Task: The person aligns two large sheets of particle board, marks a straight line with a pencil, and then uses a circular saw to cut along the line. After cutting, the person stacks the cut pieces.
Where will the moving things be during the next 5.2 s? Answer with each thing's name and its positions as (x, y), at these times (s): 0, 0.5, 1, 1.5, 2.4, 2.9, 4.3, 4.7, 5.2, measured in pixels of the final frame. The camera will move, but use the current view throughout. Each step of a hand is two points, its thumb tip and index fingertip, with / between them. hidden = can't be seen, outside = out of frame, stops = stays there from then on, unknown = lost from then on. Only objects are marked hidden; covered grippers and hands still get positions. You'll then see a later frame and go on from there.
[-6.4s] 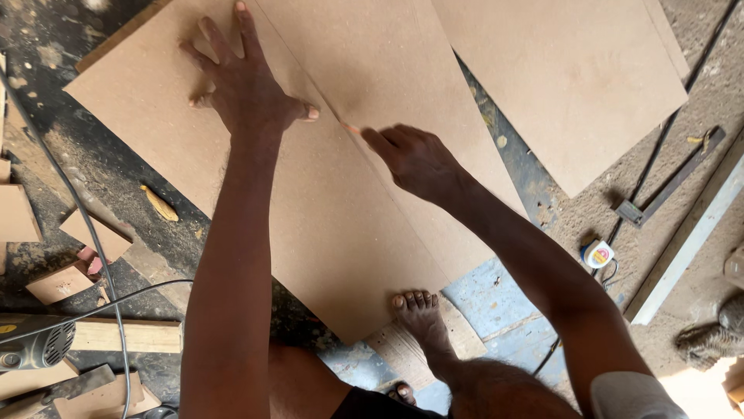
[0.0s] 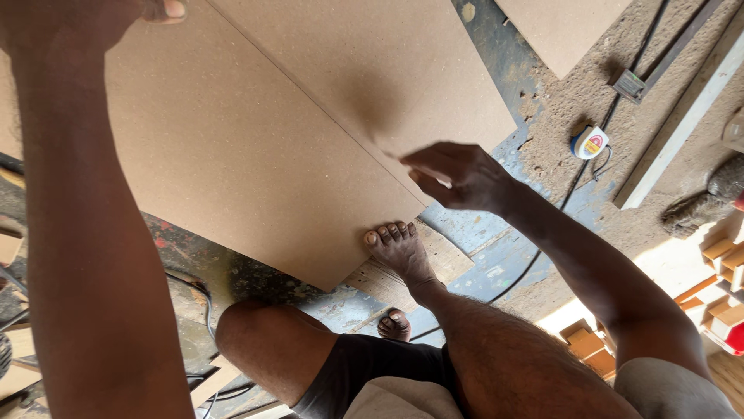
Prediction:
pencil: (398, 158) (355, 137) (369, 135) (271, 42) (355, 74) (318, 78) outside (284, 46) outside
left hand: (171, 6)/(121, 1) (175, 7)/outside (169, 6)/outside outside outside outside outside outside outside
right hand: (411, 175)/(404, 165) (376, 162)/(366, 146) (364, 147)/(362, 136) (271, 56)/(250, 33) (362, 113)/(349, 98) (316, 88)/(310, 70) outside (272, 56)/(262, 42) outside

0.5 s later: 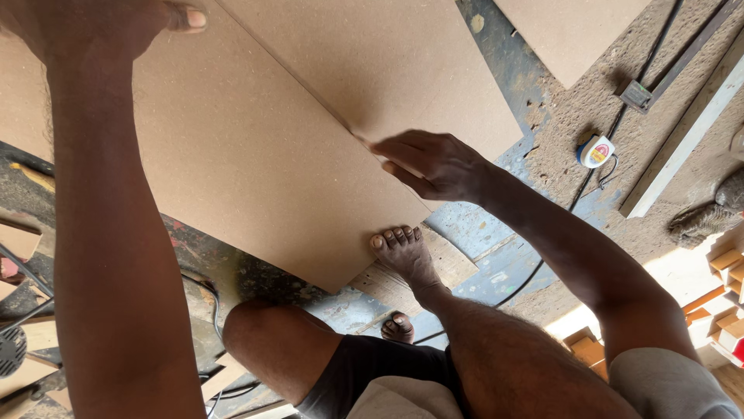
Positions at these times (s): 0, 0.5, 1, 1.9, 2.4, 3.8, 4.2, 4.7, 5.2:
pencil: (365, 143) (379, 142) (288, 53) (366, 83) (331, 87) outside (300, 56) outside outside
right hand: (384, 168)/(376, 153) (373, 153)/(372, 142) (287, 65)/(268, 44) (373, 121)/(361, 106) (329, 96)/(324, 80) outside (289, 66)/(279, 52) outside outside

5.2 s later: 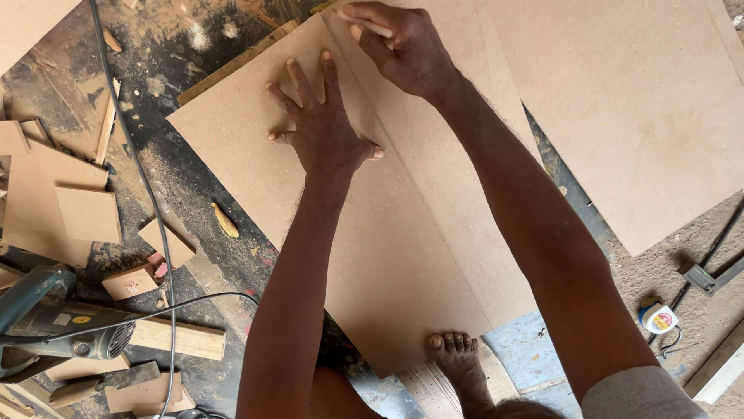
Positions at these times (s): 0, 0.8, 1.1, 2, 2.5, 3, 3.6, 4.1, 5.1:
pencil: (367, 23) (379, 36) (362, 35) (445, 221) (486, 283) (483, 287) (487, 313) (483, 310) (520, 330)
narrow particle board sheet: (337, 198) (337, 198) (337, 198) (337, 198) (337, 198) (337, 216) (341, 219) (330, 217) (351, 191)
left hand: (382, 153)/(326, 54) (383, 152)/(325, 52) (382, 152)/(325, 53) (375, 145)/(324, 66) (376, 148)/(333, 86) (364, 183)/(308, 134) (321, 300)/(321, 293) (324, 310)/(320, 302) (317, 290)/(313, 299)
right hand: (350, 24)/(339, 3) (359, 40)/(352, 27) (344, 43)/(338, 20) (458, 244)/(449, 225) (497, 307)/(487, 287) (466, 309)/(465, 301) (463, 331)/(471, 325) (461, 333)/(467, 324) (504, 328)/(500, 323)

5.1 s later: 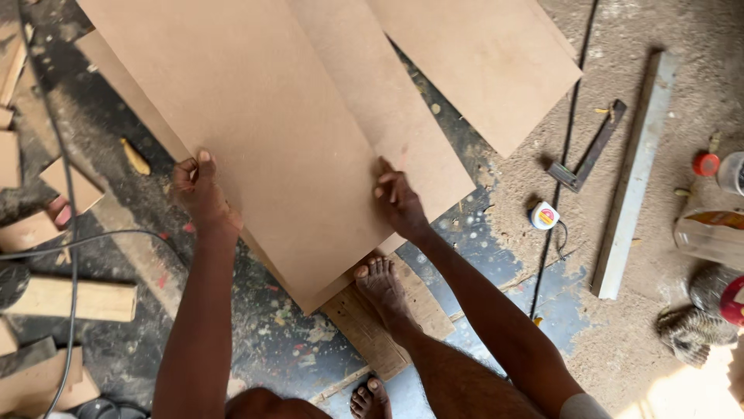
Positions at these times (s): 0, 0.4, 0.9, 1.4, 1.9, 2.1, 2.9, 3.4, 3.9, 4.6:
pencil: (398, 177) (505, 177) (577, 150) hidden hidden hidden (381, 206) (374, 212) (374, 208) (356, 222)
narrow particle board sheet: (256, 116) (399, 73) (491, 56) (456, 49) stops
wide particle board sheet: (389, 111) (389, 111) (389, 111) (389, 111) (306, 127) (288, 153) (253, 181) (263, 156) (279, 196) (243, 251)
black saw power cord: (139, 232) (139, 232) (139, 232) (139, 232) (139, 232) (139, 232) (163, 339) (178, 408) outside (89, 408)
left hand: (208, 151)/(206, 162) (346, 63)/(328, 65) (448, 65)/(430, 40) (241, 169)/(187, 155) (232, 206)/(220, 208) (205, 218)/(189, 218) (122, 278)/(130, 269) (180, 350)/(172, 341) (154, 401)/(142, 400) (181, 344)/(176, 341)
right hand: (386, 182)/(379, 171) (496, 172)/(506, 173) (547, 152)/(577, 138) (464, 145)/(484, 135) (407, 189)/(432, 165) (384, 202)/(406, 177) (355, 237)/(373, 214) (353, 243)/(372, 219) (352, 239)/(367, 218) (342, 253)/(354, 240)

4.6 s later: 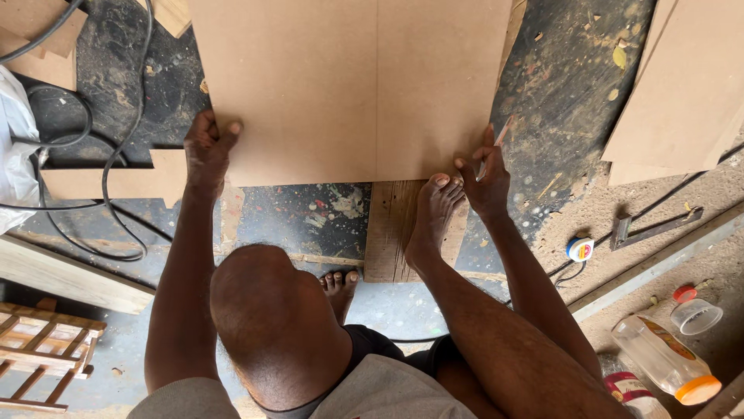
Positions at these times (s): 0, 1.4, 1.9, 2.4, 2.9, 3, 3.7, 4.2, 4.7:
pencil: (499, 140) (486, 145) (486, 150) (487, 148) (500, 147) (498, 148) (483, 152) stops
wide particle board sheet: (349, 70) (347, 65) (347, 12) outside (351, 53) (354, 48) outside stops
left hand: (244, 115)/(235, 106) (232, 109)/(197, 72) (232, 111)/(199, 72) (230, 109)/(197, 70) (220, 98)/(201, 70) (204, 92)/(191, 76) (79, 124)/(55, 105) (84, 132)/(53, 107) (87, 130)/(50, 105)
right hand: (459, 156)/(479, 154) (459, 172)/(469, 160) (461, 174)/(470, 170) (462, 175)/(471, 171) (467, 167)/(473, 164) (480, 164)/(486, 157) (469, 44)/outside outside outside

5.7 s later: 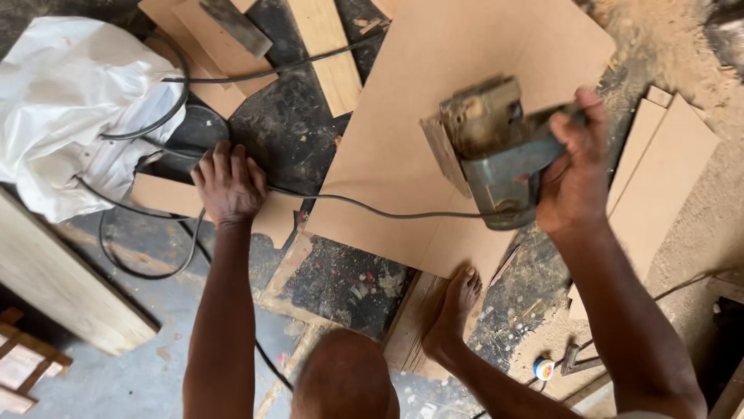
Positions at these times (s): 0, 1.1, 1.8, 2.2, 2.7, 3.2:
wide particle board sheet: (436, 122) (438, 150) (422, 190) (422, 210) (427, 251) (427, 251)
circular saw: (500, 154) (503, 216) (495, 277) (471, 311) (478, 309) (456, 312)
black saw power cord: (337, 199) (337, 199) (337, 199) (337, 199) (330, 277) (315, 328)
left hand: (249, 160)/(238, 145) (363, 212)/(322, 187) (365, 206)/(329, 191) (363, 203)/(331, 185) (369, 314)/(374, 313) (335, 225)/(305, 201)
right hand: (562, 129)/(580, 98) (556, 252)/(584, 242) (529, 323)/(535, 305) (505, 347)/(505, 342) (511, 344)/(508, 343) (461, 352)/(466, 350)

